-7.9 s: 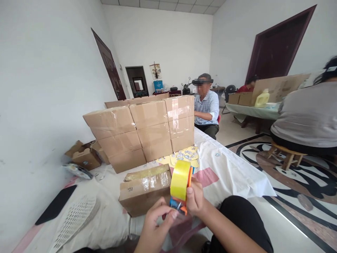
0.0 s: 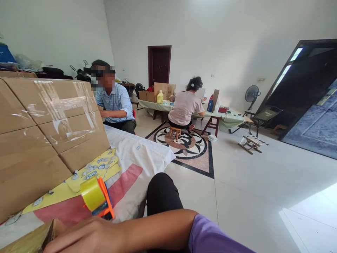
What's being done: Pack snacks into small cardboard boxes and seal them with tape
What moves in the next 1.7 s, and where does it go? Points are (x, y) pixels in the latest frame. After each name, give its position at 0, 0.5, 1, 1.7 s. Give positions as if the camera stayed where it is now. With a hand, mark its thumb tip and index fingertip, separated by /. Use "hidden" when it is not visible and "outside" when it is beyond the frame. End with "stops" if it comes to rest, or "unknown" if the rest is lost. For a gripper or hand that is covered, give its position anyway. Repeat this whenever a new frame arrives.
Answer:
small taped cardboard box: (29, 240) (29, 240) (29, 240) outside

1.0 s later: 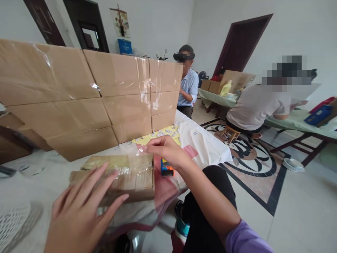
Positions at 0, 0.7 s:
right hand: (141, 149)/(145, 154) (142, 160)/(142, 163)

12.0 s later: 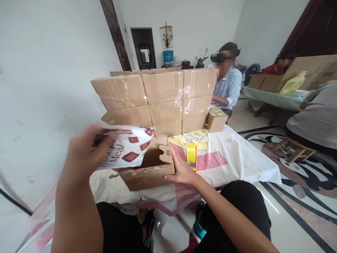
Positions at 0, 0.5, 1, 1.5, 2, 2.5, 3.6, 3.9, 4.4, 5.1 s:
small cardboard box with torn flaps: (147, 169) (144, 168) (151, 163) (154, 164) (155, 166) (153, 165) (154, 166) stops
white Super Meal snack pouch: (124, 147) (134, 163) (154, 158) (154, 158) hidden hidden hidden hidden hidden hidden
left hand: (110, 131)/(103, 127) (160, 160)/(164, 160) (105, 150)/(107, 146) (135, 154)/(135, 145) (139, 155)/(137, 156) (138, 154)/(139, 151) (136, 154)/(138, 154) (143, 158)/(144, 157) (162, 167)/(163, 157) (166, 168)/(171, 159)
right hand: (164, 179)/(171, 147) (167, 181)/(169, 148) (169, 177)/(173, 144) (171, 170)/(171, 162) (173, 158)/(174, 141) (190, 144)/(195, 143) (188, 145)/(187, 149) (188, 145)/(187, 149) (187, 145)/(187, 150) (185, 156)/(183, 153)

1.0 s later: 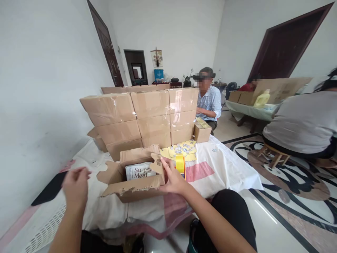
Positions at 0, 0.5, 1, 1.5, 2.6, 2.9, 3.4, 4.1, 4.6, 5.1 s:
tape dispenser with yellow tape roll: (181, 167) (181, 167) (181, 167) (179, 171) (177, 171) (177, 170) (177, 171) (175, 173) (179, 171) (187, 165)
small cardboard box with torn flaps: (137, 178) (141, 178) stops
left hand: (89, 166)/(92, 162) (122, 170)/(123, 159) (125, 169)/(124, 171) (125, 169)/(126, 165) (123, 169)/(124, 168) (130, 173)/(131, 172) (149, 182)/(151, 170) (153, 182)/(158, 172) (171, 196)/(173, 183) (184, 182)/(184, 180)
right hand: (157, 191)/(161, 156) (159, 184)/(158, 175) (160, 171)/(161, 153) (177, 156)/(183, 154) (176, 156)/(175, 161) (176, 156)/(175, 161) (175, 156)/(175, 161) (173, 168)/(171, 165) (175, 168)/(174, 166) (185, 162)/(182, 160)

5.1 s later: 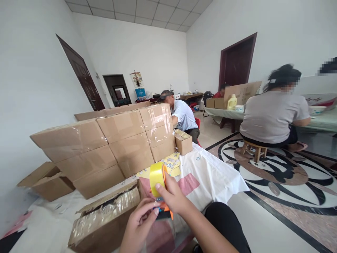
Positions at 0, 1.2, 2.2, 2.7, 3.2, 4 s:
tape dispenser with yellow tape roll: (160, 188) (161, 182) (163, 182) (164, 181) (164, 182) (160, 192)
left hand: (158, 209)/(162, 206) (158, 206)/(159, 203) (162, 213)/(159, 228) (158, 209)/(160, 217) (158, 213)/(160, 222) (159, 220)/(159, 231)
right hand: (156, 184)/(155, 183) (155, 177)/(161, 180) (161, 172)/(161, 175) (157, 176)/(163, 180) (159, 172)/(164, 177) (160, 170)/(160, 172)

